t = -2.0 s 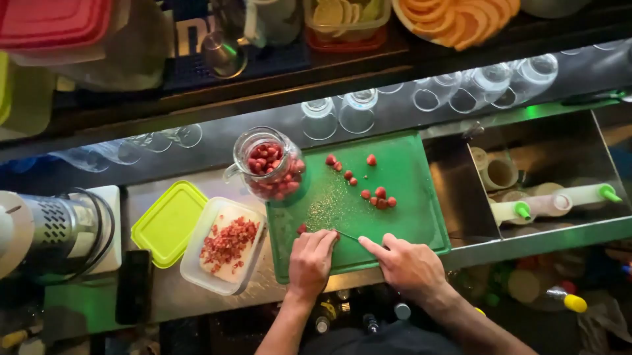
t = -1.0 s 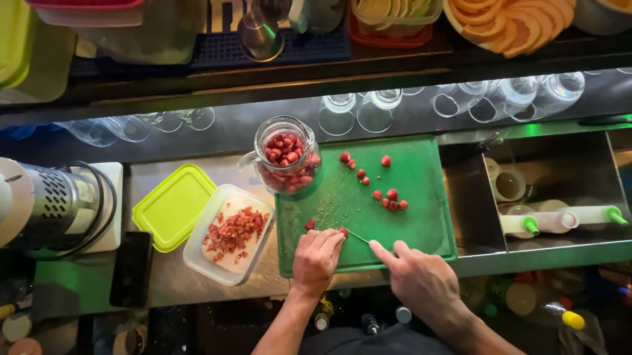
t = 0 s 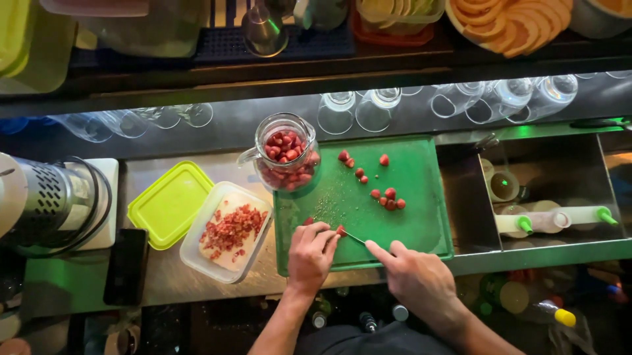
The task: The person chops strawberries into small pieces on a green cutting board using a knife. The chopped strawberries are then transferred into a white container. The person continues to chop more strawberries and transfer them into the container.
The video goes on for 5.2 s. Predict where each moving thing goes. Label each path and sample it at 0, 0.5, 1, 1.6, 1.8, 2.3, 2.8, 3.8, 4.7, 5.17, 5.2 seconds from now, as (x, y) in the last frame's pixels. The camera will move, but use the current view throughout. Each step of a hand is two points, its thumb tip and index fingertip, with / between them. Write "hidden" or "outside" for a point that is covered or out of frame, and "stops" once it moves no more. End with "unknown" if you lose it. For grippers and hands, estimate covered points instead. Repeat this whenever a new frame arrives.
small paring knife: (362, 242) (376, 252) (374, 249) (362, 249) (360, 238) stops
left hand: (338, 235)/(334, 231) (340, 232)/(335, 232) (350, 231)/(355, 215) (351, 233)/(350, 229) (350, 234)/(349, 230) (347, 235)/(348, 229) (345, 233)/(346, 230) (324, 238)/(324, 231) (337, 244)/(335, 238) stops
right hand: (392, 266)/(370, 242) (408, 279)/(386, 253) (383, 274)/(380, 247) (373, 280)/(366, 252) (367, 268)/(364, 240) (365, 269)/(360, 241) (361, 265)/(357, 238) (365, 261)/(363, 235) (389, 250)/(362, 237) stops

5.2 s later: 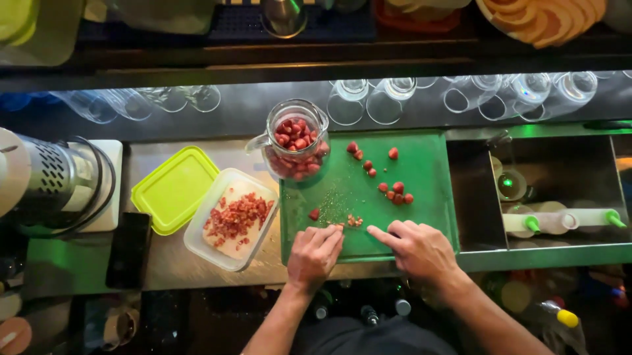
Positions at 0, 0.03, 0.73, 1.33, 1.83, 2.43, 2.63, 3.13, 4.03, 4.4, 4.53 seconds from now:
small paring knife: (364, 230) (363, 229) (363, 233) (363, 232) (363, 234) (382, 242) (374, 245) (356, 241) (350, 235) stops
right hand: (396, 244)/(374, 232) (394, 244)/(372, 232) (394, 249)/(370, 233) (395, 248)/(373, 235) (395, 250)/(373, 236) (407, 264)/(390, 241) (388, 276)/(381, 247) (366, 270)/(360, 244) (358, 260)/(352, 236) (359, 271)/(353, 245) (358, 264)/(351, 239)

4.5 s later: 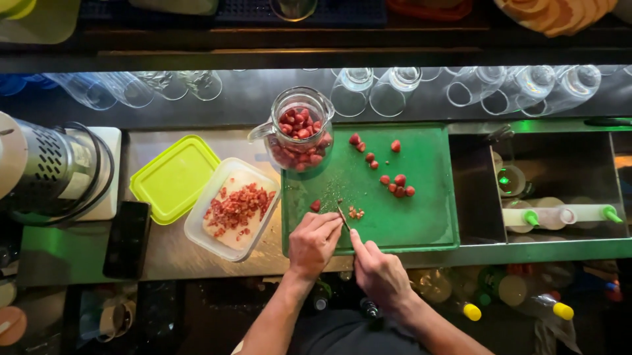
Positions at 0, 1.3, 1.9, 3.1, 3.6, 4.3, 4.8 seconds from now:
small paring knife: (349, 228) (348, 228) (352, 227) (337, 227) (355, 245) (366, 230) (373, 222)
red strawberry: (315, 205) (315, 205) (315, 205) (316, 215) (320, 214) (338, 217) (339, 215)
left hand: (341, 223)/(342, 218) (336, 221)/(334, 217) (327, 222)/(323, 212) (321, 221)/(317, 194) (326, 221)/(318, 194) (341, 223)/(339, 197) (344, 219)/(344, 196)
right hand: (359, 255)/(353, 230) (358, 257)/(352, 231) (364, 249)/(362, 228) (350, 248)/(341, 227) (370, 268)/(363, 247) (379, 257)/(374, 234) (397, 241)/(382, 223)

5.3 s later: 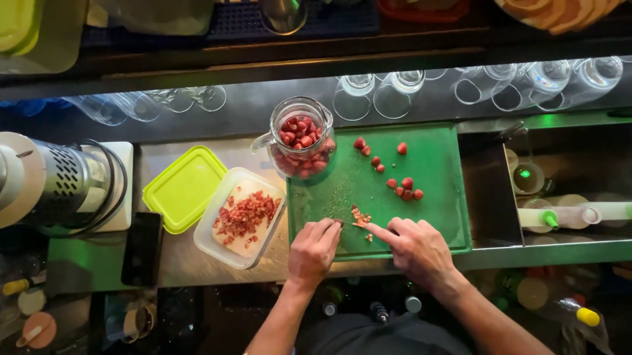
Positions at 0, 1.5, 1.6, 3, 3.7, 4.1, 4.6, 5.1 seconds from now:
small paring knife: (362, 226) (350, 228) (362, 232) (378, 238) (359, 236) (357, 234) (349, 233) (348, 231)
right hand: (390, 237)/(371, 226) (378, 244)/(356, 230) (393, 249)/(369, 232) (409, 259)/(388, 238) (371, 263)/(365, 239) (371, 267)/(364, 239) (360, 266)/(354, 237) (359, 263)/(353, 235)

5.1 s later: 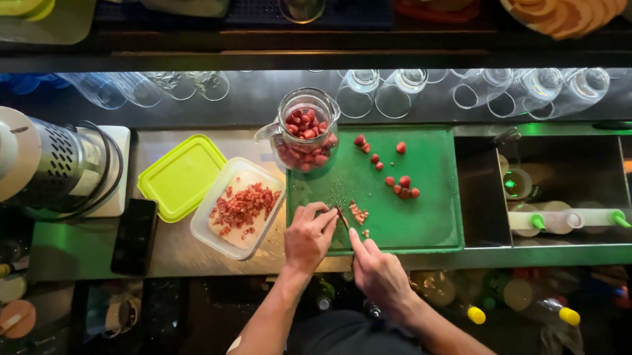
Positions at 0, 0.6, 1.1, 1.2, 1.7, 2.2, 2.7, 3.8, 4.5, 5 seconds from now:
small paring knife: (347, 225) (348, 228) (345, 233) (344, 234) (364, 247) (372, 221) (341, 208) (393, 237) (358, 201) (273, 202)
small heap of diced strawberry: (359, 214) (359, 214) (359, 214) (359, 214) (359, 214) (360, 215) (319, 200) (340, 208) (340, 193) (247, 199)
left hand: (337, 217)/(336, 212) (335, 218)/(335, 213) (330, 218)/(330, 215) (332, 217)/(331, 215) (316, 215)/(318, 206) (312, 215)/(317, 205) (314, 258)/(325, 249) (302, 245)/(306, 233) (302, 239)/(305, 226) (301, 254)/(305, 244)
right hand: (357, 257)/(351, 229) (359, 261)/(353, 233) (358, 266)/(350, 238) (356, 265)/(349, 237) (386, 264)/(381, 253) (402, 239)/(384, 223) (357, 219)/(356, 209) (416, 239)/(406, 233) (372, 211)/(368, 202) (286, 207)/(281, 196)

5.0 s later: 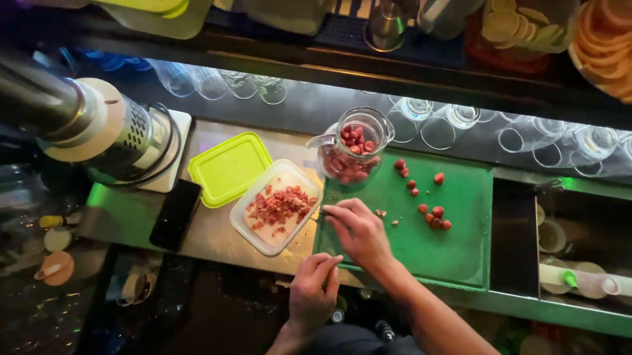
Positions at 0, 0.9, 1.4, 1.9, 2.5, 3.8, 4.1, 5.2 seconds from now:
small paring knife: (318, 211) (401, 247) (394, 235) (384, 214) (399, 249) (320, 206) (380, 248) (446, 279)
red strawberry: (437, 211) (437, 211) (437, 211) (437, 211) (437, 211) (437, 211) (437, 211) (416, 224)
left hand: (334, 266)/(340, 257) (350, 257)/(356, 247) (331, 266)/(335, 256) (332, 262)/(335, 252) (337, 263)/(342, 253) (326, 270)/(331, 262) (330, 272)/(335, 262) (416, 231)/(420, 224)
right hand: (329, 218)/(326, 207) (414, 273)/(412, 255) (416, 255)/(406, 239) (406, 223)/(395, 212) (422, 263)/(412, 248) (337, 217)/(335, 207) (399, 259)/(391, 257) (448, 308)/(451, 290)

